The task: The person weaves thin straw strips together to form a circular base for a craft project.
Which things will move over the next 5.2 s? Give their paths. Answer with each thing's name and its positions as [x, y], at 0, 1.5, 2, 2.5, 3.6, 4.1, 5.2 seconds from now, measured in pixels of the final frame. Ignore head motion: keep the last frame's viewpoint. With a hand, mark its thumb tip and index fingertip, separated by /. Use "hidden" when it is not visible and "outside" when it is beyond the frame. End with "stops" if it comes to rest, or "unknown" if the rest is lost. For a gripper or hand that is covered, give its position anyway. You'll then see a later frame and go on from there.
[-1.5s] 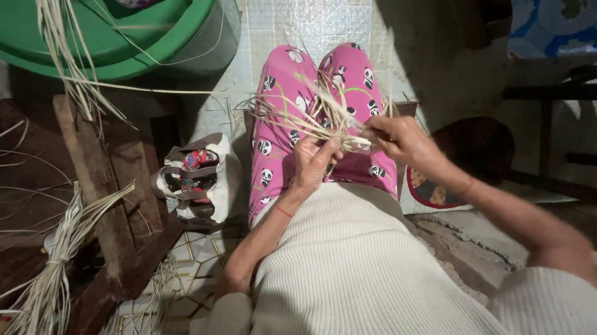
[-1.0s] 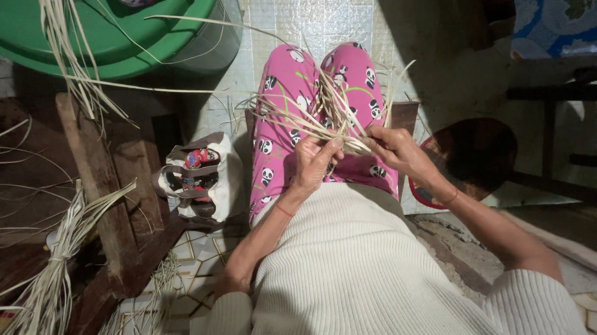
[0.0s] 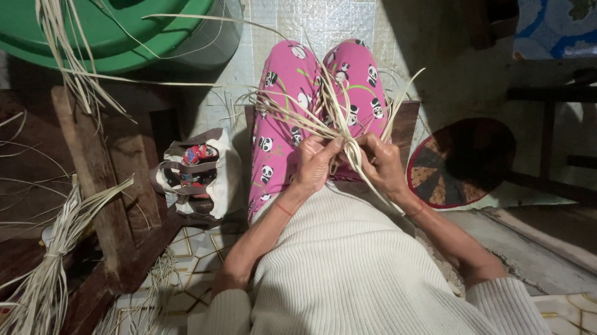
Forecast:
woven straw base with radiating strips: [344, 135] [344, 136] [343, 137] [340, 137] [333, 136] [327, 136] [350, 133]
left hand: [345, 135]/[343, 134] [342, 137]/[343, 137] [342, 137]/[341, 137] [339, 137]/[339, 139] [339, 137]/[338, 140] [326, 140]/[323, 142] [354, 134]/[348, 136]
right hand: [351, 149]/[347, 143] [354, 149]/[352, 144] [347, 148]/[347, 146] [343, 149]/[343, 148] [368, 152]/[366, 147] [350, 161]/[352, 155] [372, 139]/[376, 131]

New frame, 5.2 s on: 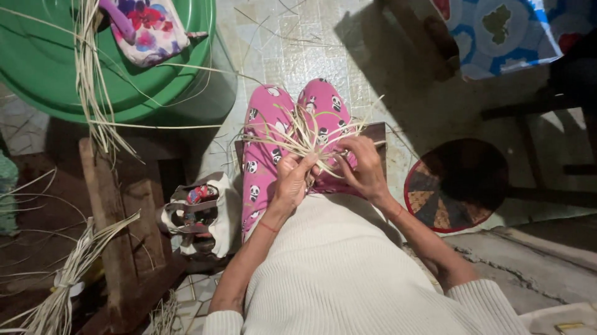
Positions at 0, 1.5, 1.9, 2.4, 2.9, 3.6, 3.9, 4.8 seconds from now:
right hand: [334, 156]/[335, 149] [327, 168]/[327, 165] [328, 167]/[328, 162] [323, 168]/[322, 164] [319, 169]/[318, 168] [316, 166]/[315, 165] [321, 168]/[320, 166] [319, 182]/[323, 171]

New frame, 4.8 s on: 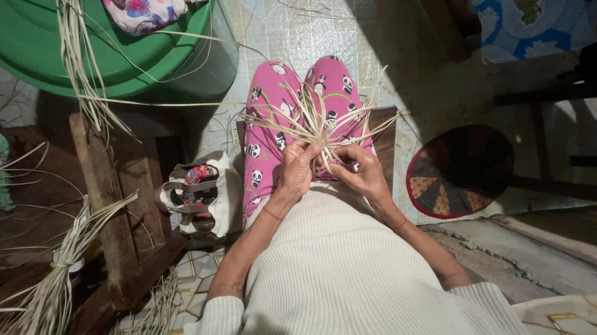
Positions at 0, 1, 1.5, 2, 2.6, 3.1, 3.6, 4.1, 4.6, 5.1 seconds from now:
right hand: [326, 170]/[331, 159] [331, 166]/[331, 163] [336, 158]/[340, 150] [334, 156]/[340, 157] [340, 154]/[344, 156] [345, 160]/[351, 159] [400, 202]/[403, 199] [389, 205]/[389, 201] [349, 158]/[349, 155] [349, 143]/[348, 139]

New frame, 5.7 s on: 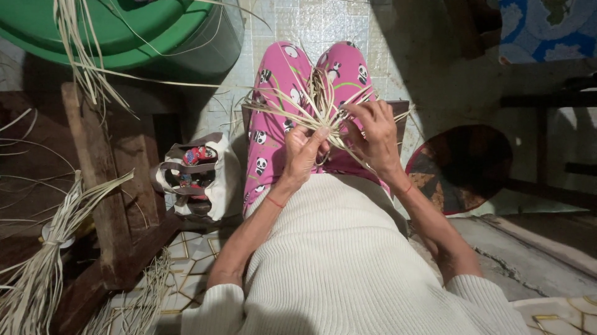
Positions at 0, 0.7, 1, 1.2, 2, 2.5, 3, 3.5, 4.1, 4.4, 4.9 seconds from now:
right hand: [346, 121]/[344, 112] [334, 123]/[338, 127] [333, 122]/[336, 127] [334, 125]/[334, 127] [343, 128]/[344, 128] [348, 132]/[347, 129] [353, 133]/[350, 130] [346, 139]/[348, 133] [349, 134]/[352, 132] [354, 131]/[352, 125] [344, 126]/[342, 120]

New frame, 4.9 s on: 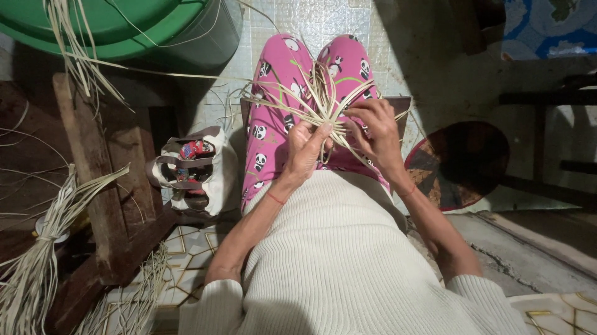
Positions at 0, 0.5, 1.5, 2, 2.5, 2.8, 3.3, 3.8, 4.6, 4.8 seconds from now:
right hand: [346, 123]/[345, 117] [343, 124]/[345, 125] [344, 126]/[344, 125] [343, 127]/[346, 125] [354, 104]/[354, 102] [336, 107]/[340, 113] [339, 122]/[340, 117] [329, 111]/[335, 104] stops

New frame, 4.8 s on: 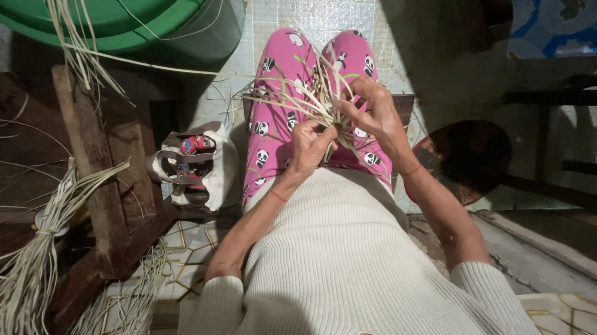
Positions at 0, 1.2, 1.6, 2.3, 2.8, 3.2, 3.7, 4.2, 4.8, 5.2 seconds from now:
left hand: [338, 125]/[337, 124] [338, 127]/[338, 127] [337, 133]/[338, 131] [338, 130]/[340, 129] [338, 129]/[339, 128] [338, 130]/[337, 130] [337, 131]/[340, 128] [336, 132]/[340, 128] [334, 135]/[342, 127] [332, 136]/[339, 128]
right hand: [335, 108]/[341, 105] [338, 117]/[341, 110] [333, 122]/[338, 115] [329, 125]/[337, 117] [332, 124]/[339, 118] [336, 121]/[342, 116] [336, 123]/[337, 115] [333, 118]/[331, 112] [336, 121]/[339, 120] [330, 121]/[341, 120]

